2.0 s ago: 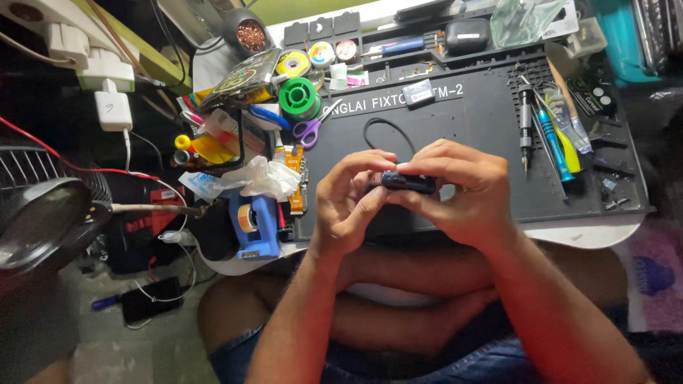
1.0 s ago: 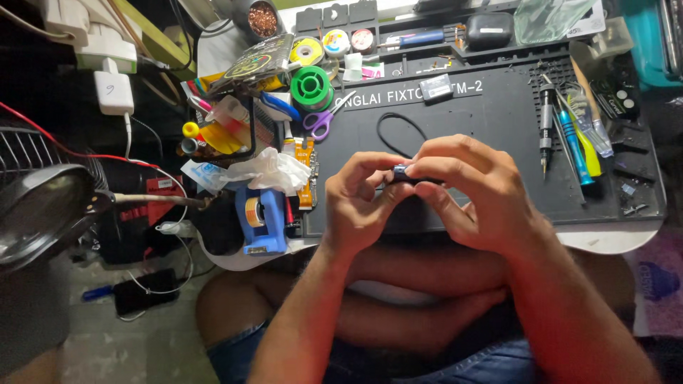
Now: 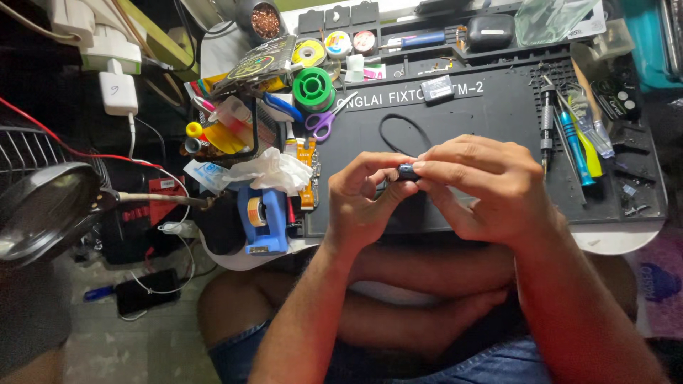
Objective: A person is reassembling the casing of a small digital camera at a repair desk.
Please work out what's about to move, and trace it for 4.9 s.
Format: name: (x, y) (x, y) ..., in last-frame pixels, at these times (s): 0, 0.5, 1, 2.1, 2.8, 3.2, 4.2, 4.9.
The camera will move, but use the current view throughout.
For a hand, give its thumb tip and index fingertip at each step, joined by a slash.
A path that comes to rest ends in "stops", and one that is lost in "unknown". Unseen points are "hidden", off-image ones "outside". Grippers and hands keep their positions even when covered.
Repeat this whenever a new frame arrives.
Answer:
small dark blue digital camera with wrist strap: (404, 174) (404, 174) (398, 167) (422, 151) (411, 169) (397, 180) (393, 185) (391, 180)
left hand: (422, 181)/(412, 158) (421, 182)/(411, 158) (409, 173)/(399, 153) (422, 167)/(414, 109) (429, 184)/(429, 155) (401, 175)/(402, 168) (414, 184)/(406, 175) (405, 174)/(405, 174)
right hand: (422, 175)/(419, 178) (421, 172)/(417, 179) (411, 163)/(394, 169) (412, 169)/(439, 133) (426, 177)/(424, 152) (423, 180)/(417, 165) (415, 185)/(421, 179) (409, 189)/(413, 168)

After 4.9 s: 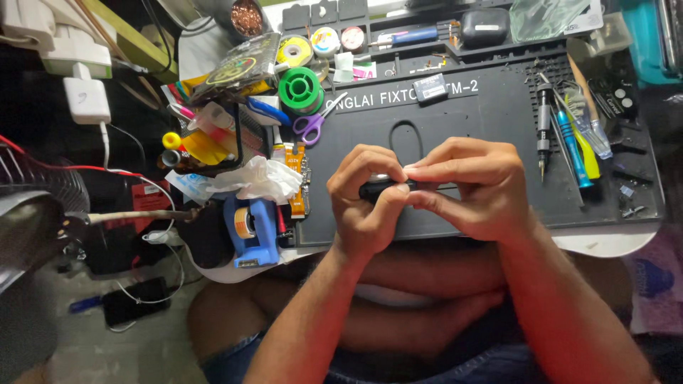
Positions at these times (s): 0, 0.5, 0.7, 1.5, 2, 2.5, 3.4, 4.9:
small dark blue digital camera with wrist strap: (386, 190) (386, 189) (384, 190) (389, 193) (387, 185) (384, 176) stops
black and silver precision screwdriver: (543, 128) (543, 128) (543, 128) (543, 128) (566, 78) (539, 78) (500, 160) (505, 169)
left hand: (401, 185)/(401, 185) (415, 187)/(400, 175) (420, 190)/(402, 175) (418, 186)/(402, 180) (419, 186)/(398, 171) (414, 176)/(405, 155) (418, 185)/(407, 165) (406, 170)/(412, 172)
right hand: (405, 199)/(409, 177) (407, 191)/(412, 177) (409, 177)/(411, 176) (512, 138)/(551, 119) (544, 87)/(547, 76) (513, 75)/(536, 78) (467, 174)/(505, 154) (468, 179)/(504, 166)

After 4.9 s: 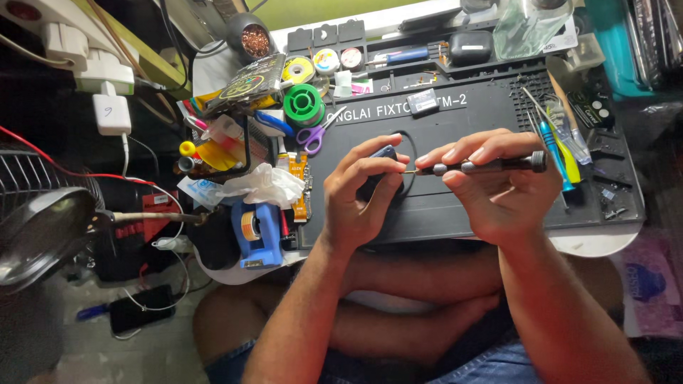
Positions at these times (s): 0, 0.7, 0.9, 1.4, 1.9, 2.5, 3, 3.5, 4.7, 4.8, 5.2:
small dark blue digital camera with wrist strap: (377, 174) (389, 184) (387, 186) (387, 189) (387, 187) (384, 186) (383, 186) (380, 187) stops
black and silver precision screwdriver: (480, 166) (520, 168) (521, 168) (509, 168) (490, 169) (480, 169) (473, 168) (447, 159) (430, 159) (433, 165) (426, 158)
left hand: (397, 172)/(402, 172) (408, 182)/(403, 166) (406, 183)/(406, 169) (404, 182)/(409, 181) (402, 181)/(410, 179) (398, 181)/(415, 177) (398, 182)/(415, 175) (406, 175)/(412, 178) (394, 179)/(410, 172) stops
right hand: (450, 176)/(479, 163) (487, 176)/(527, 157) (488, 173)/(524, 157) (475, 177)/(508, 159) (452, 175)/(482, 160) (435, 174)/(469, 158) (429, 173)/(455, 163) (405, 177)/(459, 119) (416, 167)/(414, 162) (401, 174)/(431, 164) (400, 157)/(425, 153)

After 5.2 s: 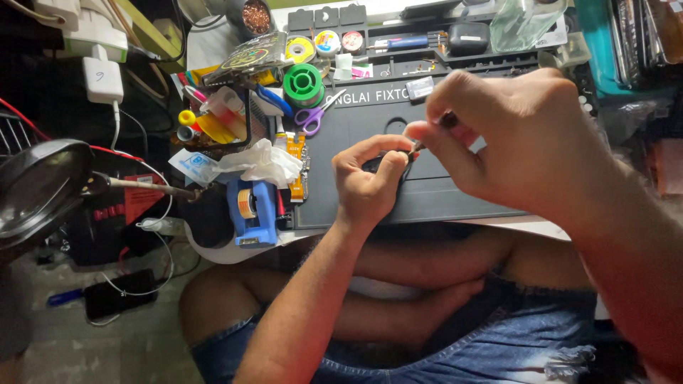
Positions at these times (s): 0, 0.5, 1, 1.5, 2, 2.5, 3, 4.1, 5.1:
small dark blue digital camera with wrist strap: (381, 162) (381, 162) (381, 161) (386, 162) (385, 158) (384, 158) (385, 157) (393, 110) (391, 107)
black and silver precision screwdriver: (439, 129) (445, 126) (445, 130) (443, 121) (434, 111) (434, 116) (438, 113) (442, 40) (437, 45)
left hand: (397, 155)/(412, 152) (397, 154)/(413, 153) (397, 154)/(413, 151) (398, 165)/(411, 148) (413, 157)/(410, 144) (412, 155)/(408, 145) (413, 155)/(410, 143) (420, 111)/(419, 101) (417, 111)/(417, 97)
right hand: (414, 128)/(439, 123) (414, 132)/(447, 118) (435, 136)/(429, 131) (411, 124)/(443, 115) (418, 116)/(413, 102) (429, 126)/(426, 121) (408, 118)/(443, 102) (423, 64)/(419, 28) (413, 72)/(420, 29)

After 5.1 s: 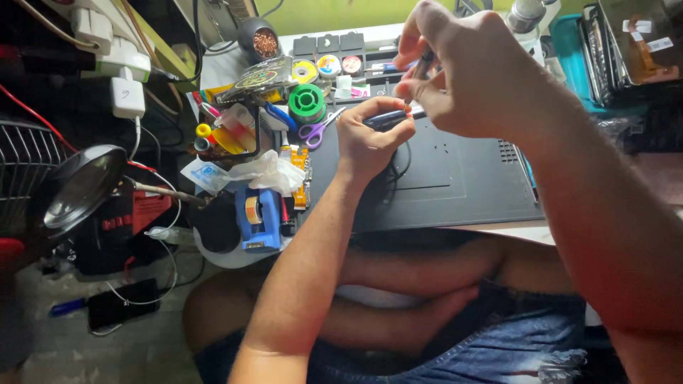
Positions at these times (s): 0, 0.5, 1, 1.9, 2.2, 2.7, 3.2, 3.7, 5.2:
black and silver precision screwdriver: (423, 67) (437, 58) (462, 94) (457, 86) (463, 86) (472, 84) (468, 87) (464, 92) (429, 87)
left hand: (409, 124)/(408, 112) (411, 123)/(403, 101) (401, 126)/(386, 113) (404, 117)/(404, 115) (405, 118)/(405, 117) (406, 117)/(403, 117) (407, 118)/(405, 119) (408, 120)/(408, 121) (388, 151)/(401, 100)
right hand: (404, 90)/(408, 54) (426, 63)/(429, 16) (446, 97)/(462, 70) (449, 78)/(466, 50) (451, 79)/(470, 51) (447, 81)/(480, 49) (442, 86)/(471, 54) (439, 98)/(458, 65) (403, 100)/(409, 62)

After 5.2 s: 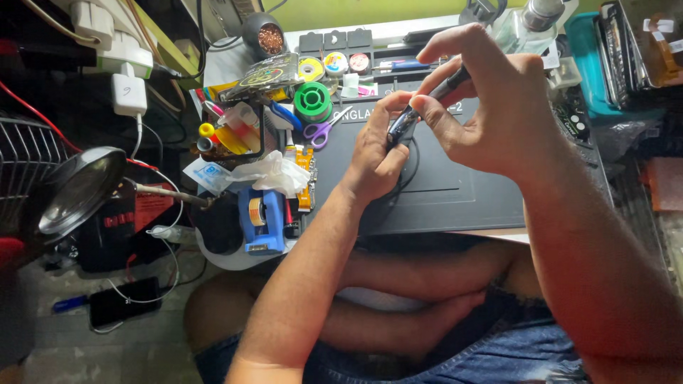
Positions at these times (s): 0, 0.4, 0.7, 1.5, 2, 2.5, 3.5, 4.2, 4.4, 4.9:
black and silver precision screwdriver: (446, 87) (442, 91) (442, 100) (437, 97) (430, 99) (435, 99) (439, 98) (440, 103) stops
left hand: (398, 152)/(413, 100) (418, 141)/(422, 102) (418, 145)/(410, 98) (411, 150)/(414, 103) stops
right hand: (418, 101)/(426, 61) (406, 112)/(429, 83) (406, 110)/(443, 89) (420, 102)/(427, 90) (412, 115)/(407, 75) (405, 108)/(438, 94) (420, 113)/(422, 73) (405, 124)/(444, 95) (439, 113)/(432, 99) (419, 114)/(437, 100)

